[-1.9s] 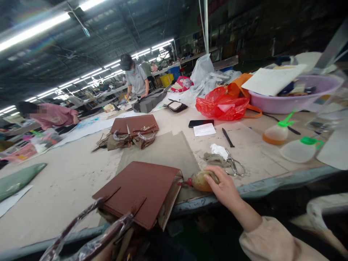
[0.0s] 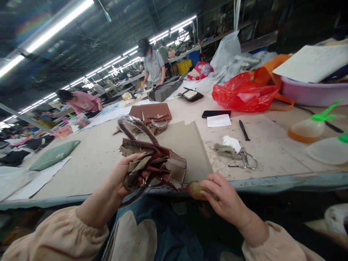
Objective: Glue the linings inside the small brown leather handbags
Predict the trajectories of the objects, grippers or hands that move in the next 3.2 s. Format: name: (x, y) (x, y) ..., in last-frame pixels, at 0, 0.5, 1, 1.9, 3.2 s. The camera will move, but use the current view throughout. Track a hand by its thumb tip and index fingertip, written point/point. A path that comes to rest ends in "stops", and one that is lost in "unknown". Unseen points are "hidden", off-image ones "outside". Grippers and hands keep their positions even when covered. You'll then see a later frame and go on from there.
small brown leather handbag: (159, 166) (160, 164) (160, 164) (159, 163) (164, 161)
glue squeeze bottle with red nozzle: (200, 191) (201, 187) (199, 187) (200, 184) (205, 180)
left hand: (144, 155)/(152, 159) (145, 153)/(153, 157) (145, 154)/(154, 157) (146, 154)/(154, 157) (150, 146)/(159, 147)
right hand: (205, 190)/(199, 185) (209, 192)/(201, 188) (207, 194)/(198, 191) (207, 186)/(201, 181) (211, 178)/(207, 173)

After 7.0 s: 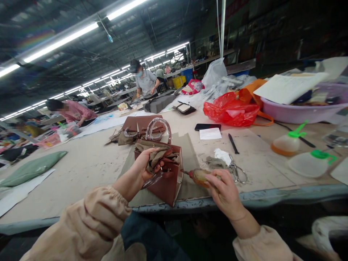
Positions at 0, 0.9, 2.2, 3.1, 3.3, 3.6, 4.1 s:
glue squeeze bottle with red nozzle: (202, 177) (202, 180) (202, 173) (203, 170) (202, 175) (202, 167) (201, 169)
right hand: (210, 182)/(205, 178) (208, 181)/(203, 176) (208, 177)/(202, 172) (210, 174)/(205, 170) (208, 176)/(203, 171) (209, 170)/(206, 164) (207, 171)/(203, 166)

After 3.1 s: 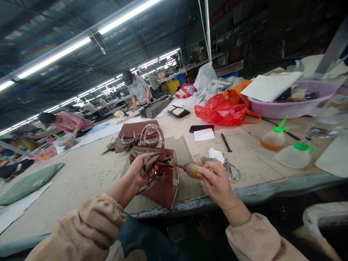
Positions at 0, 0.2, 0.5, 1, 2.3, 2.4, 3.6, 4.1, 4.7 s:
left hand: (153, 155)/(161, 156) (152, 155)/(160, 156) (152, 155)/(160, 156) (149, 156)/(157, 158) (149, 158)/(157, 159) (149, 158)/(157, 159) (148, 158)/(156, 160) stops
right hand: (204, 173)/(197, 170) (202, 176)/(196, 171) (202, 170)/(198, 165) (200, 171)/(196, 167) (204, 169)/(197, 165) (204, 170)/(197, 165) (203, 173)/(196, 168) (201, 167)/(201, 161) (202, 170)/(198, 164)

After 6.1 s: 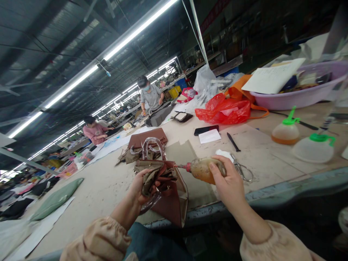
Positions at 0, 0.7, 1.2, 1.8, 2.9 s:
glue squeeze bottle with red nozzle: (207, 170) (200, 174) (198, 176) (201, 176) (203, 174)
right hand: (212, 164)/(212, 159) (206, 176)/(201, 168) (208, 181)/(199, 176) (209, 178)/(204, 172) (210, 174)/(207, 167)

